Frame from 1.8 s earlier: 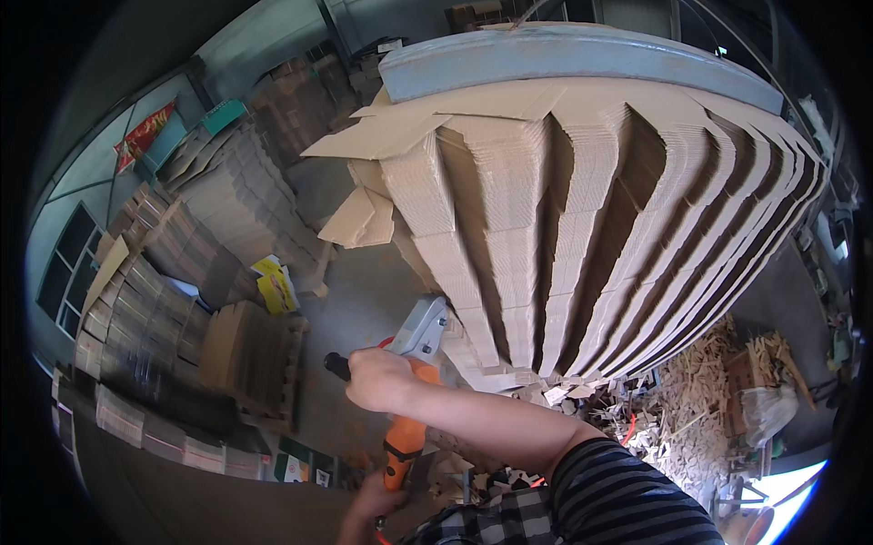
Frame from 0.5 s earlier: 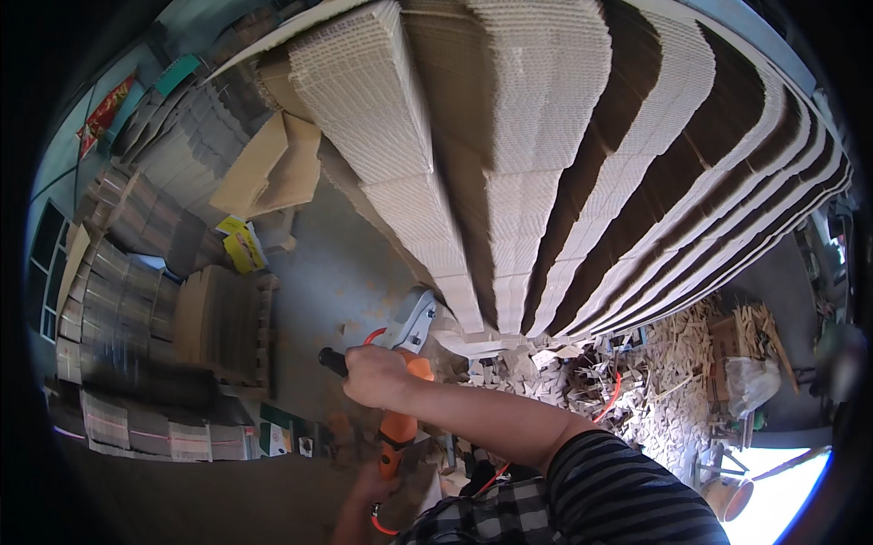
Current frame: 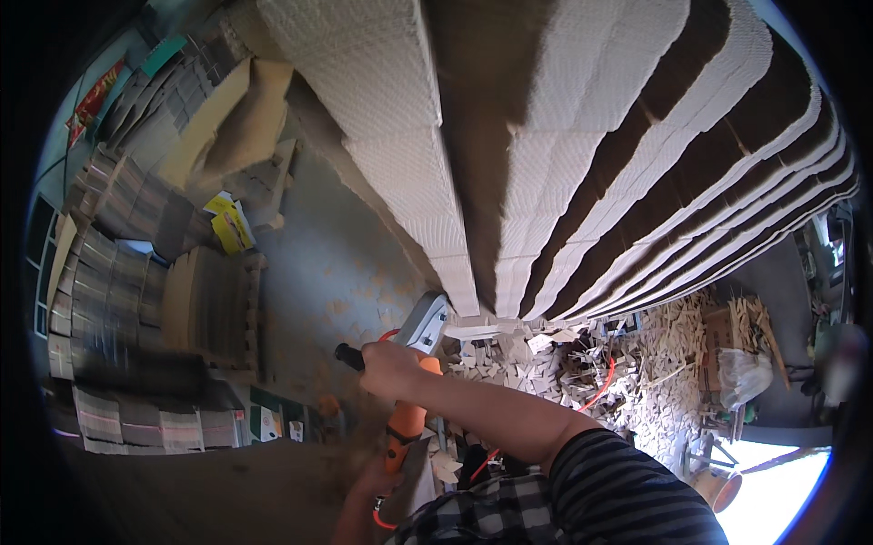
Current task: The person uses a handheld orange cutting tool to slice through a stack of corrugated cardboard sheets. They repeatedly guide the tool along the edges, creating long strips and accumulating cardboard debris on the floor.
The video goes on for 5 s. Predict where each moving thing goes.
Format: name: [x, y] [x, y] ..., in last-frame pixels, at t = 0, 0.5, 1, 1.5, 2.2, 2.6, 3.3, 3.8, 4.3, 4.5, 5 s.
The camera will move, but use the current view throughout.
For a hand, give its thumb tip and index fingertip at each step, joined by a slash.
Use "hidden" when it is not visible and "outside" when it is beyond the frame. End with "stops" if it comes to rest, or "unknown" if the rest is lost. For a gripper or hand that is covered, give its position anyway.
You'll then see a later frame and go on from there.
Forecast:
orange pneumatic cutting tool: [420, 371] [433, 373] [440, 411] [403, 391] [446, 446] [469, 416] [514, 440] [539, 441] [560, 449] [560, 438] [523, 410]
left hand: [404, 475]/[401, 459] [426, 468]/[418, 453] [459, 465]/[453, 452] [421, 440]/[408, 405] [447, 467]/[445, 457] [451, 443]/[447, 437] [508, 463]/[506, 456] [544, 467]/[542, 455] [567, 479]/[561, 468] [567, 469]/[559, 459] [508, 429]/[501, 417]
right hand: [369, 376]/[373, 366] [387, 382]/[393, 369] [414, 417]/[398, 401] [434, 424]/[420, 420] [522, 476]/[518, 459] [596, 435]/[583, 415] [546, 482]/[544, 475] [553, 503]/[556, 492] [574, 513]/[583, 504] [581, 503]/[589, 493] [556, 459]/[556, 450]

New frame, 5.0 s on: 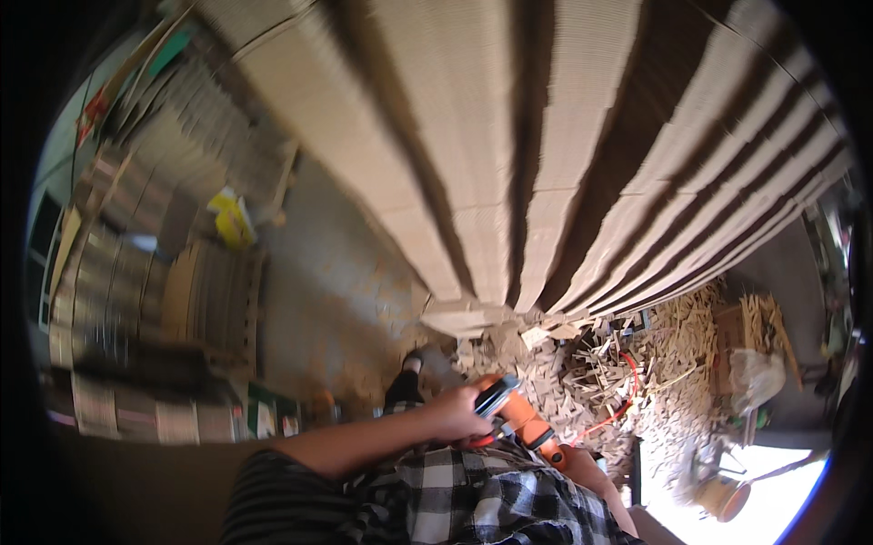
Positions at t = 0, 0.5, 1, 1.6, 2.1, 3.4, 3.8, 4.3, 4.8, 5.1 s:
orange pneumatic cutting tool: [511, 407] [408, 341] [380, 316] [388, 309] [400, 297] [428, 334] [417, 310] [420, 283] [406, 317] [407, 321]
black wooden stool: [508, 442] [508, 442] [508, 442] [508, 442] [508, 442] [510, 429] [472, 437] [360, 402] [339, 408] [328, 395]
left hand: [490, 428]/[484, 414] [382, 345]/[380, 339] [353, 303]/[351, 298] [371, 289]/[367, 287] [381, 278]/[377, 274] [408, 319]/[404, 315] [403, 286]/[398, 280] [410, 258]/[405, 253] [399, 296]/[397, 292] [400, 302]/[399, 297]
right hand: [550, 465]/[552, 455] [441, 397]/[447, 400] [396, 368]/[400, 370] [415, 364]/[427, 361] [423, 446]/[421, 449] [504, 430]/[500, 435] [455, 435]/[449, 439] [341, 398]/[337, 403] [315, 403]/[315, 406] [306, 385]/[303, 389]

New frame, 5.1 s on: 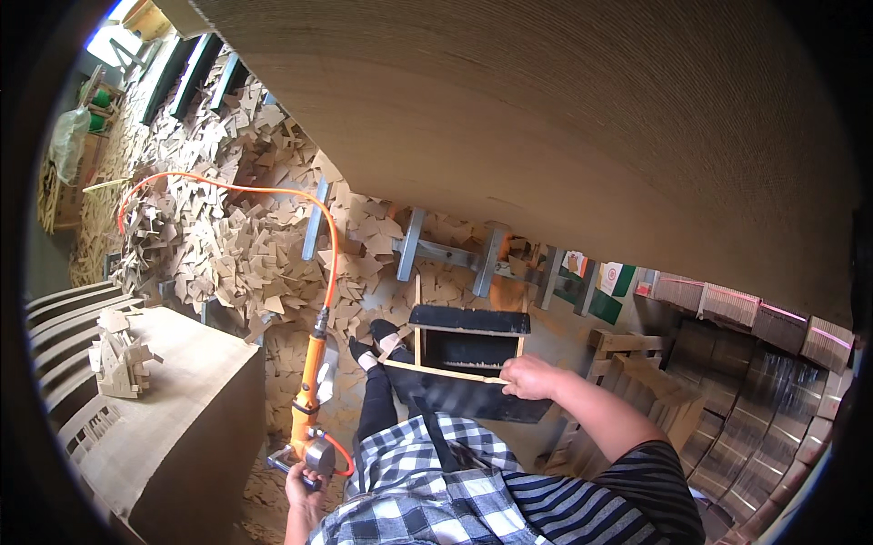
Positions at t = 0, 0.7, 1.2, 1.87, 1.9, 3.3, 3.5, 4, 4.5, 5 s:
orange pneumatic cutting tool: [303, 428] [310, 415] [300, 408] [298, 433] [299, 439] [68, 425] hidden [118, 488] [136, 502] hidden
black wooden stool: [467, 365] [453, 367] [469, 344] [383, 377] [383, 377] hidden hidden hidden hidden hidden
left hand: [300, 462]/[300, 470] [303, 452]/[301, 456] [296, 445]/[293, 449] [319, 466]/[314, 463] [319, 469]/[313, 466] unknown
right hand: [504, 392]/[514, 384] [487, 382]/[487, 376] [497, 357]/[510, 330] [367, 410]/[333, 389] [364, 422]/[321, 400] [209, 390]/[195, 364] [186, 408]/[179, 376] [236, 471]/[218, 438] [283, 513]/[273, 480] [191, 441]/[179, 413]

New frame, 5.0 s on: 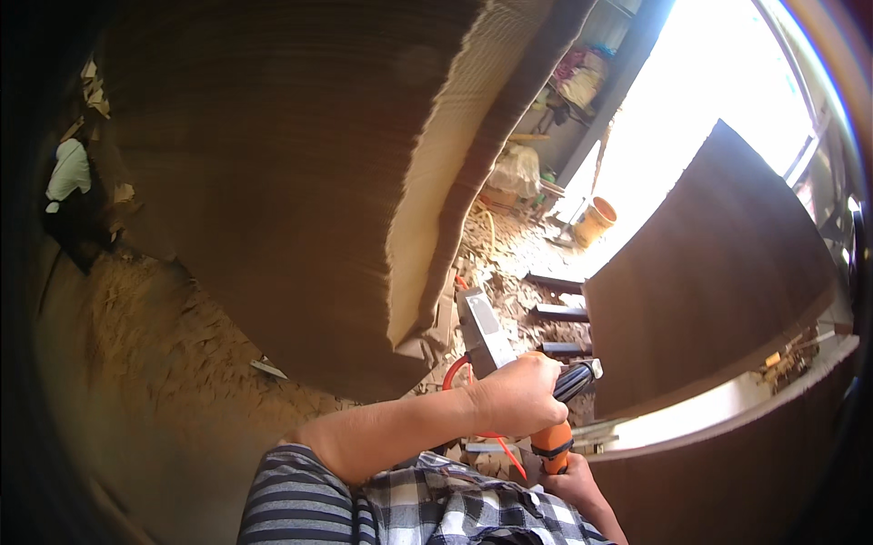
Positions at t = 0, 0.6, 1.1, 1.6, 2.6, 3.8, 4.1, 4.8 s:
orange pneumatic cutting tool: [535, 381] [506, 344] [506, 350] [493, 353] [477, 364] [465, 369] [494, 400] [528, 379]
left hand: [558, 409]/[542, 398] [554, 360]/[544, 357] [548, 370]/[534, 365] [529, 370]/[515, 367] [508, 373]/[498, 369] [475, 388]/[471, 384] [500, 405]/[493, 405] [577, 415]/[559, 404]
right hand: [539, 478]/[543, 470] [551, 425]/[552, 421] [538, 432]/[539, 426] [536, 422]/[535, 418] [519, 412]/[515, 408] [517, 396]/[514, 394] [538, 427]/[540, 424] [566, 434]/[555, 424]

